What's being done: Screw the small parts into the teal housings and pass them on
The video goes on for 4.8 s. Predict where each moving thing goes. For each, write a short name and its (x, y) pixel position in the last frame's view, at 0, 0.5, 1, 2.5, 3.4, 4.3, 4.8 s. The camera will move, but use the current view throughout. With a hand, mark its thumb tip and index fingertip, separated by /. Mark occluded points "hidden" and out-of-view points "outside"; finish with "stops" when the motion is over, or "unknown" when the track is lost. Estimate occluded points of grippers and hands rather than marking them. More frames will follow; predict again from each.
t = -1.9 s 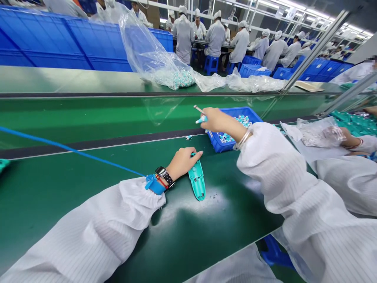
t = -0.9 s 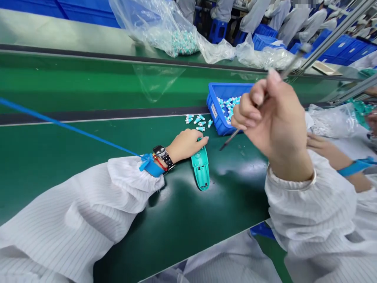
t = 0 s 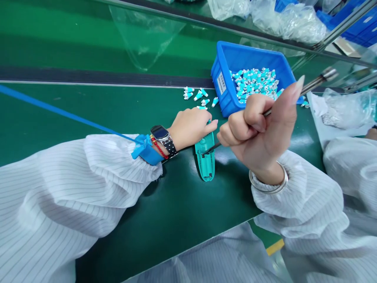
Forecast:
slim metal screwdriver tool: (270, 112) (262, 114) (265, 114) (271, 139) (255, 144) (278, 171) (276, 171)
right hand: (282, 61)/(264, 129) (284, 68)/(251, 132) (289, 74)/(262, 131) (307, 116)/(276, 155) (274, 129)/(258, 162) (315, 162)/(277, 180) (310, 162)/(274, 183)

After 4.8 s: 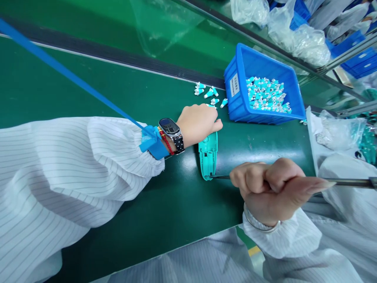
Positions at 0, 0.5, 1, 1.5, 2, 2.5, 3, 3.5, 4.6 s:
slim metal screwdriver tool: (289, 180) (286, 171) (309, 155) (309, 155) (256, 137) (252, 131) (250, 140) (255, 136) (250, 148)
teal plastic housing: (208, 152) (208, 151) (207, 147) (208, 141) (203, 148) (248, 148) (248, 158) (252, 154) (250, 164)
small teal and white part: hidden hidden hidden hidden hidden (197, 105) (219, 128) (209, 112) (222, 137)
left hand: (219, 122)/(208, 125) (219, 121)/(208, 124) (218, 119)/(206, 126) (219, 115)/(206, 124) (221, 116)/(205, 126) (200, 110)/(195, 102) (220, 133)/(210, 131) (214, 111)/(209, 111) (235, 147)/(229, 149)
right hand: (333, 176)/(282, 191) (313, 166)/(274, 184) (372, 145)/(321, 163) (356, 146)/(316, 163) (237, 128)/(240, 137) (239, 132)/(236, 141) (236, 147)/(232, 150) (244, 138)/(239, 143) (236, 161)/(234, 161)

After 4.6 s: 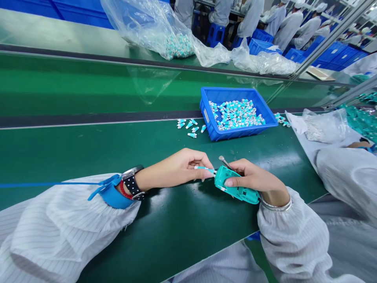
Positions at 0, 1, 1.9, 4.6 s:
slim metal screwdriver tool: (234, 171) (236, 176) (236, 175) (215, 175)
teal plastic housing: (237, 186) (238, 190) (237, 189) (283, 137)
small teal and white part: (205, 169) (214, 180) (214, 180) hidden
left hand: (216, 177)/(214, 177) (219, 179)/(207, 195) (217, 175)/(205, 193) (183, 138)/(186, 130)
right hand: (223, 186)/(224, 185) (225, 192)/(226, 194) (224, 190)/(230, 192) (210, 173)/(204, 168)

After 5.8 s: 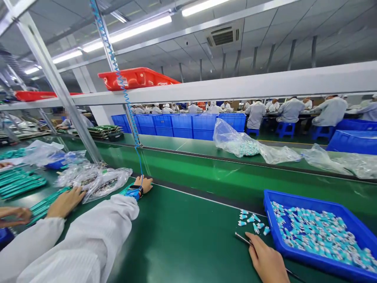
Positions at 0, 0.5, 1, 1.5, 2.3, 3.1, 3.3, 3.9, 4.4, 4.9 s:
slim metal screwdriver tool: (266, 255) (268, 256) (287, 254) outside (284, 272) (306, 280) (307, 280) outside outside outside
teal plastic housing: (130, 189) (144, 193) (220, 273) outside outside outside outside outside stops
left hand: (156, 183)/(153, 183) (159, 185)/(158, 187) (229, 241)/(221, 234) (265, 266)/(251, 253) (270, 264)/(260, 257) (272, 264)/(262, 261) stops
right hand: (254, 243)/(245, 235) (255, 243)/(245, 235) (280, 247)/(265, 240) (308, 268)/outside (288, 253)/outside (305, 262)/outside (311, 259)/outside (299, 271)/outside outside outside

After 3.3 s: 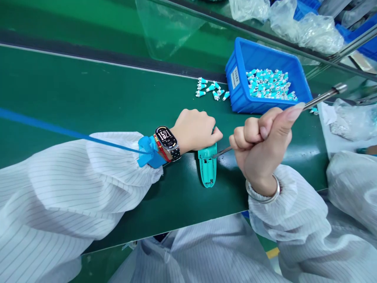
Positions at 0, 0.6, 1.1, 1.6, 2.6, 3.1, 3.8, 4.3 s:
slim metal screwdriver tool: (277, 123) (286, 130) (300, 147) (282, 169) (237, 144) (240, 157) (239, 155) (244, 143)
teal plastic housing: (207, 160) (207, 160) (205, 160) (207, 158) (219, 149) (226, 144) (227, 143) (235, 151)
small teal and white part: hidden hidden hidden hidden hidden hidden (191, 99) (220, 109)
left hand: (217, 129)/(204, 131) (216, 130)/(205, 130) (217, 130)/(204, 131) (217, 129)/(205, 130) (219, 114)/(207, 127) (219, 100)/(203, 110) (199, 100)/(190, 101) (232, 96)/(217, 109)
right hand: (301, 95)/(270, 136) (300, 110)/(262, 146) (313, 129)/(274, 163) (304, 160)/(266, 184) (223, 129)/(218, 123) (222, 129)/(223, 140) (224, 130)/(222, 136) (229, 136)/(222, 141)

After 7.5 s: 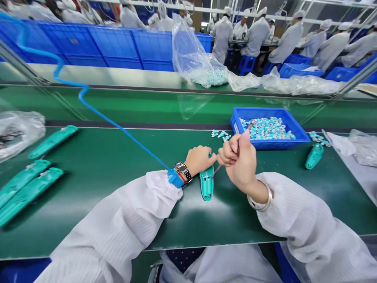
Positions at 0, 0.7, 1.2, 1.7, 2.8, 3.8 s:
slim metal screwdriver tool: (233, 149) (223, 149) (227, 153) (232, 146) (230, 165) (226, 167)
right hand: (248, 130)/(236, 153) (230, 135)/(223, 154) (232, 146)/(225, 163) (239, 131)/(231, 151) (234, 155)/(229, 176) (228, 155)/(226, 175)

